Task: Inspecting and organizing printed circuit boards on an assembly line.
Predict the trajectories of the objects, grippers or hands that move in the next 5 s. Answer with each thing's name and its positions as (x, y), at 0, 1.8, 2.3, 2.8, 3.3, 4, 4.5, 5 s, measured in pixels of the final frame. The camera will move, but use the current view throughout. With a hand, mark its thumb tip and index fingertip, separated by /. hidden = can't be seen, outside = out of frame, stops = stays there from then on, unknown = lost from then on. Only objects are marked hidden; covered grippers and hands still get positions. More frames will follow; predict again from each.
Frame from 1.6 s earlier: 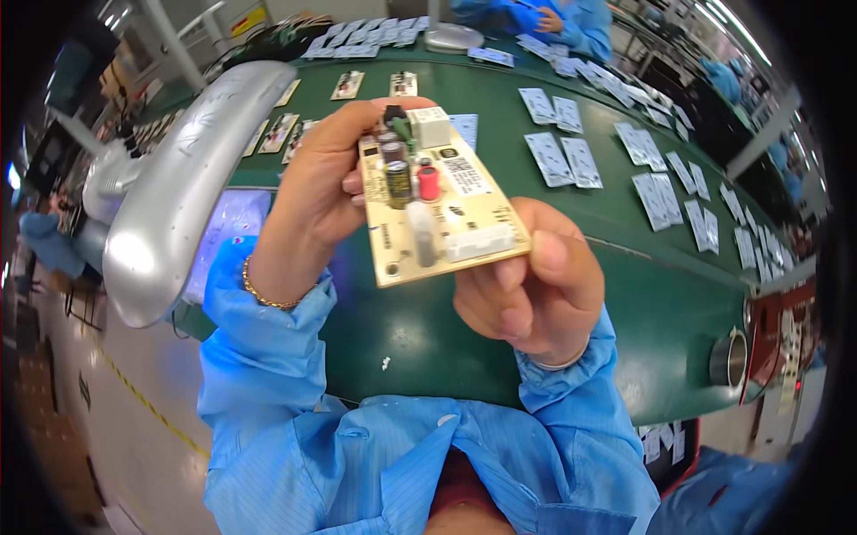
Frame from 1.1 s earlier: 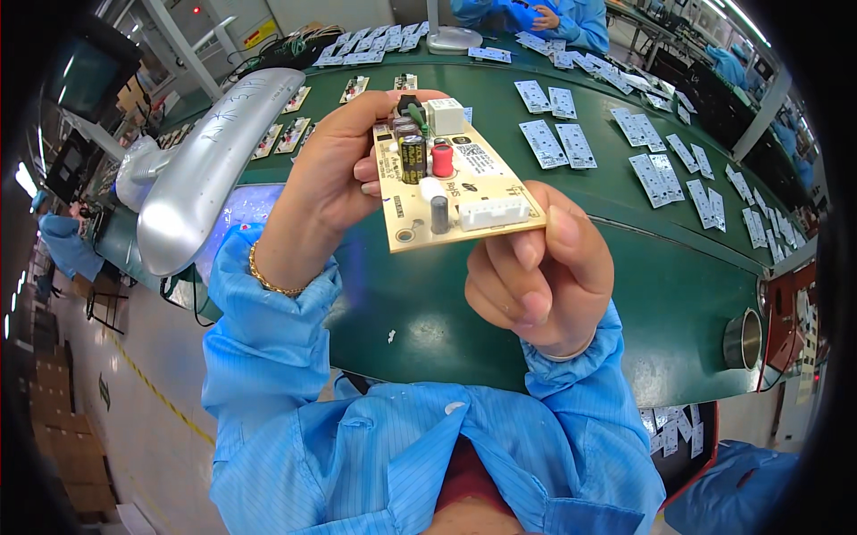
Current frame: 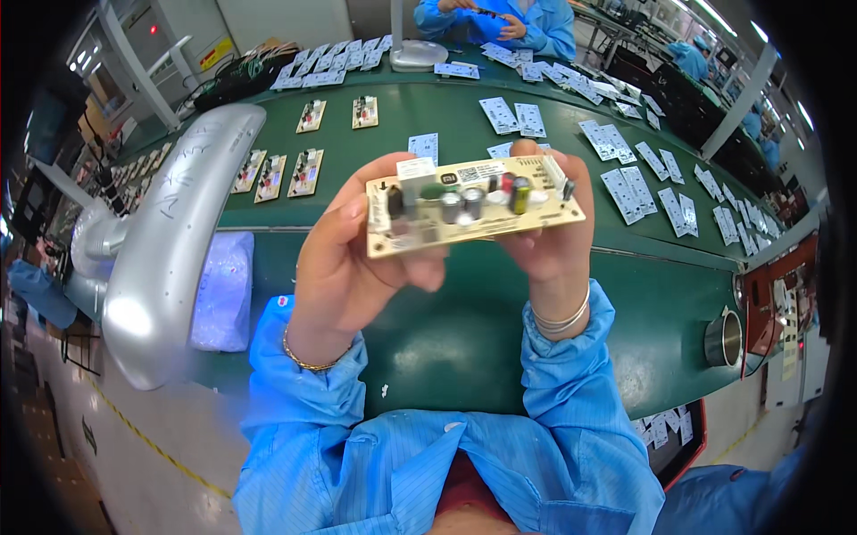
cream and white circuit board: (471, 203) (351, 175) stops
cream and white circuit board: (423, 147) (426, 153) (402, 210) (396, 283) (279, 209) (277, 218) (282, 219) (284, 238)
left hand: (347, 200)/(420, 162) (321, 222)/(324, 213) (368, 254)/(334, 204) (377, 310)/(350, 240) (266, 261)/(198, 238) (255, 251)/(189, 238) (271, 256)/(199, 232) (294, 272)/(215, 247)
right hand: (555, 149)/(534, 157) (425, 182)/(437, 160) (428, 236)/(427, 191) (441, 302)/(424, 260) (440, 282)/(428, 258) outside outside outside

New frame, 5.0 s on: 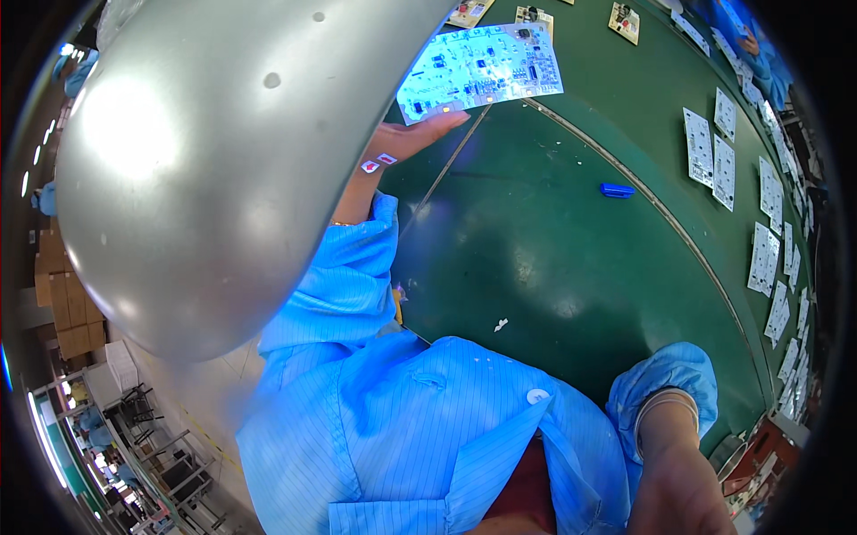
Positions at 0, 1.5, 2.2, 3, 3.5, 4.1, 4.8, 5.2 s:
cream and white circuit board: (479, 71) (590, 166) (578, 204) (588, 176) (598, 173) (601, 169) (594, 131) (612, 67)
left hand: (460, 117)/(373, 38) (545, 148)/(532, 110) (537, 148)/(555, 162) (533, 129)/(564, 129) (546, 147)/(578, 131) (558, 162)/(584, 133) (516, 111)/(538, 106) (512, 126)/(530, 124)

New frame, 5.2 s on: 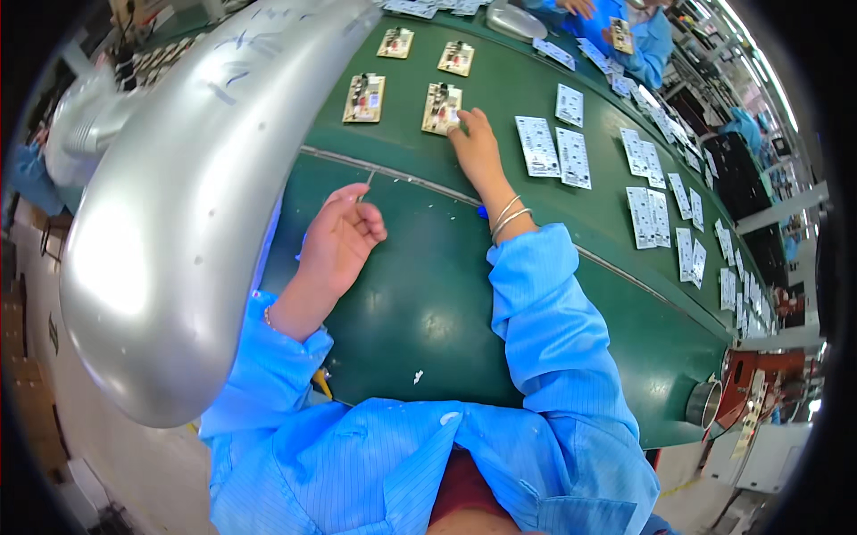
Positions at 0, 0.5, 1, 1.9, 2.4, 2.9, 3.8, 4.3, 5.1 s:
cream and white circuit board: (442, 108) (418, 108) stops
cream and white circuit board: (537, 146) (539, 138) (462, 220) (424, 214) (431, 213) (443, 213) (464, 216) (432, 217) (434, 227)
left hand: (345, 195)/(363, 187) (362, 204)/(364, 202) (363, 225)/(340, 158) (386, 262)/(340, 163) (384, 258)/(353, 166) (387, 267)/(339, 155) (388, 264)/(352, 160) (355, 197)/(382, 213) (365, 198)/(411, 194)
right hand: (450, 129)/(460, 108) (516, 157)/(535, 135) (427, 239)/(431, 196) (445, 244)/(451, 184) (451, 247)/(459, 179) (457, 246)/(466, 175) (458, 243)/(476, 173) (475, 188)/(436, 208) (473, 197)/(456, 208)

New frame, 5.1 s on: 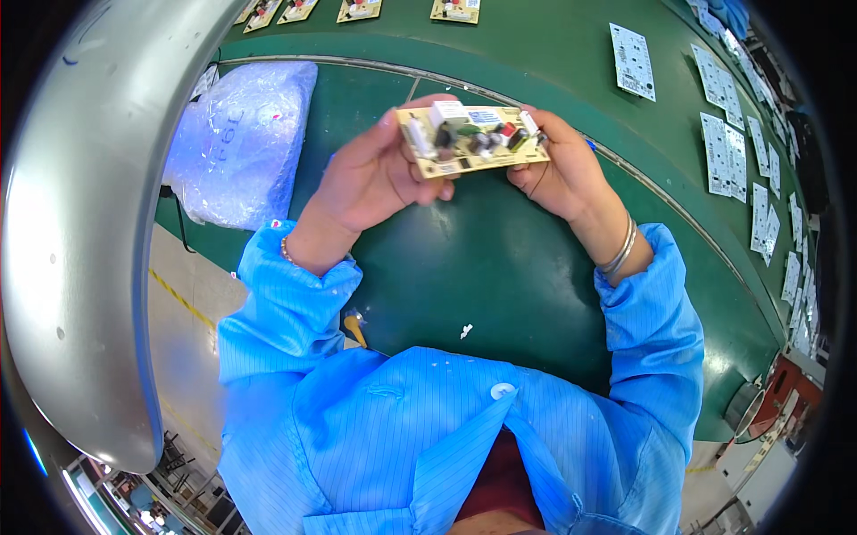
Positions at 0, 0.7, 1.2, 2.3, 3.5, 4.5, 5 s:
cream and white circuit board: (473, 139) (509, 18) (526, 20) stops
cream and white circuit board: (632, 62) (632, 62) (623, 48) (479, 147) (476, 129) (481, 130) (469, 162)
left hand: (389, 105)/(450, 99) (378, 101)/(445, 97) (408, 113)/(463, 112) (441, 168)/(416, 67) (423, 143)/(393, 62) (408, 92)/(425, 86) (413, 98)/(446, 109)
right hand: (530, 106)/(508, 117) (565, 44)/(552, 25) (598, 62)/(635, 43) (519, 166)/(513, 102) (535, 150)/(551, 89) (551, 93)/(525, 134) (492, 260)/(454, 189)

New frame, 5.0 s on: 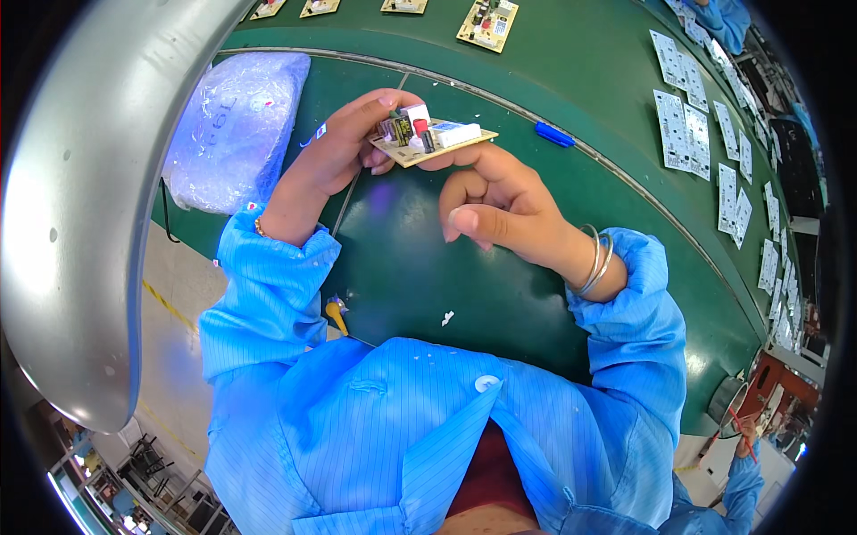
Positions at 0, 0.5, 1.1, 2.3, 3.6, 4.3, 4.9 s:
cream and white circuit board: (431, 138) (443, 128) (449, 109) (548, 42) (526, 38) stops
cream and white circuit board: (672, 130) (672, 130) (672, 130) (672, 130) (493, 176) (515, 165) (576, 185)
left hand: (388, 92)/(419, 103) (381, 89)/(415, 90) (368, 92)/(406, 78) (396, 107)/(421, 100) (458, 200)/(440, 91) (448, 197)/(405, 85) (432, 192)/(416, 127)
right hand: (453, 222)/(420, 165) (511, 123)/(479, 142) (516, 100)/(490, 103) (577, 52)/(574, 50) (513, 194)/(503, 122) (537, 199)/(587, 108) (508, 205)/(558, 126)

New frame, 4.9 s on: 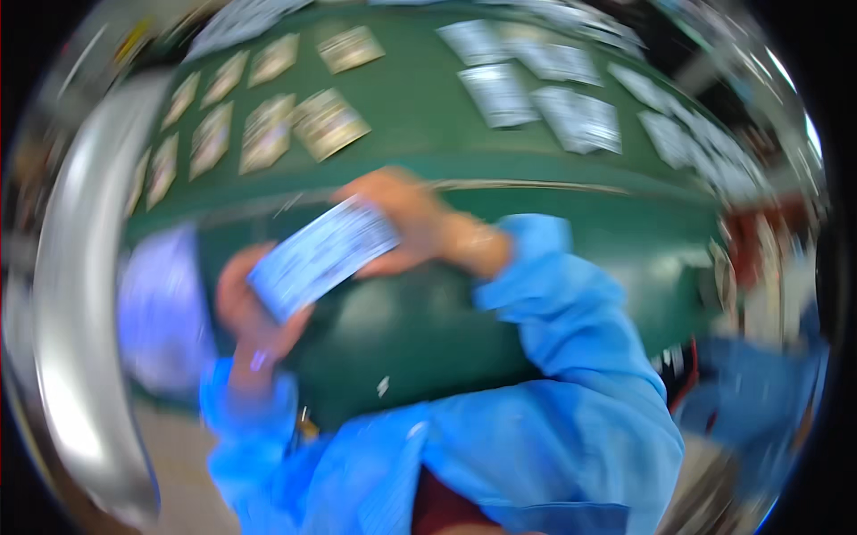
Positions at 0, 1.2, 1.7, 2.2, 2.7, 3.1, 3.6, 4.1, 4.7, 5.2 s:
cream and white circuit board: (323, 257) (318, 240) (335, 259) (532, 315) (480, 360) (461, 373) (463, 372) (466, 357) (473, 361) (480, 294)
left hand: (304, 297)/(267, 257) (288, 261)/(244, 216) (287, 279)/(262, 225) (291, 376)/(279, 338) (381, 331)/(380, 253) (408, 360)/(433, 273) (409, 346)/(437, 297) (404, 334)/(428, 277) (390, 334)/(408, 270) (369, 291)/(328, 205)
right hand: (365, 274)/(350, 197) (321, 246)/(315, 182) (341, 263)/(331, 219) (545, 379)/(545, 326) (478, 375)/(506, 340) (454, 386)/(490, 347) (459, 385)/(496, 348) (461, 371)/(508, 339) (461, 378)/(497, 343) (458, 299)/(470, 240)

